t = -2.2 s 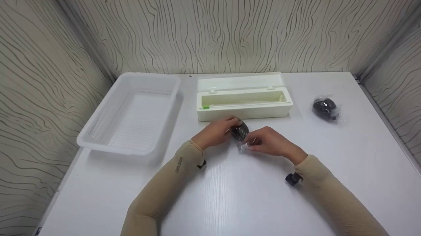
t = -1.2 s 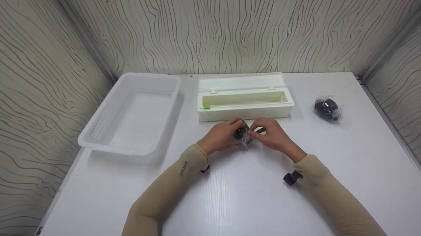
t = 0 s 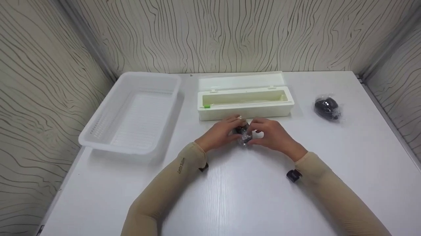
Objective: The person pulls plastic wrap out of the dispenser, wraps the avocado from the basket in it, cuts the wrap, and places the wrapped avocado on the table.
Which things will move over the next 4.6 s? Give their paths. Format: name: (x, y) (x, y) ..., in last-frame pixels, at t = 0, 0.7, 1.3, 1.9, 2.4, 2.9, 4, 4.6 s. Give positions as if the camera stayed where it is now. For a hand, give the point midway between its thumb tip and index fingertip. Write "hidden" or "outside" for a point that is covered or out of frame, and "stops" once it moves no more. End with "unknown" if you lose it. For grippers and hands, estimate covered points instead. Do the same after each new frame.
left hand: (250, 136) (249, 138) (247, 135) (247, 136) (247, 137) (243, 139) stops
right hand: (253, 145) (252, 134) (250, 134) (249, 134) (250, 135) (252, 137) (256, 137) (250, 141)

